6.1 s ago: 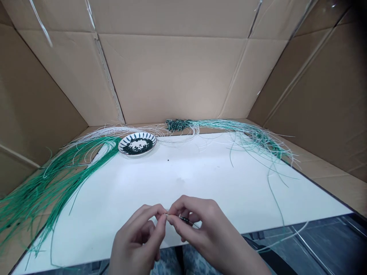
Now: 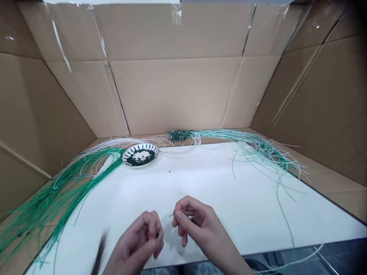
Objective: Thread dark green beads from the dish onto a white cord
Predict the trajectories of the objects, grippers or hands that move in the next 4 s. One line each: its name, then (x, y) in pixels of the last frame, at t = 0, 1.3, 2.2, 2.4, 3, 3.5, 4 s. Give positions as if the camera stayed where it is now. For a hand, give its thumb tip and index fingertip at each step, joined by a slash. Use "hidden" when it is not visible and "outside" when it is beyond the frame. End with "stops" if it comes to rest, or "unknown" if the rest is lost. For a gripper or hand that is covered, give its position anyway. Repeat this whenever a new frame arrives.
white cord strung with dark green beads: (190, 219) hidden (170, 241) (171, 242) (172, 241) (174, 245) (176, 243)
dark green bead: hidden (138, 236) (145, 233) (145, 233) (145, 236) stops
left hand: (147, 229)/(146, 235) (144, 228)/(121, 218) (152, 229)/(131, 207) (153, 229)/(131, 207) (151, 233)/(127, 222) (154, 234)/(130, 215) (152, 237)/(130, 222)

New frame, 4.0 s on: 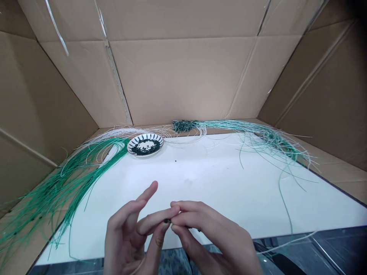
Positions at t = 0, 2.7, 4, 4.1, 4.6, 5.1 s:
white cord strung with dark green beads: (194, 228) (195, 230) (191, 212) (190, 210) (177, 197) (161, 194)
right hand: (178, 226)/(171, 227) (183, 228)/(172, 222) (176, 211)/(174, 215) (175, 207)/(173, 214) (206, 193)/(199, 192) (228, 223)/(223, 224)

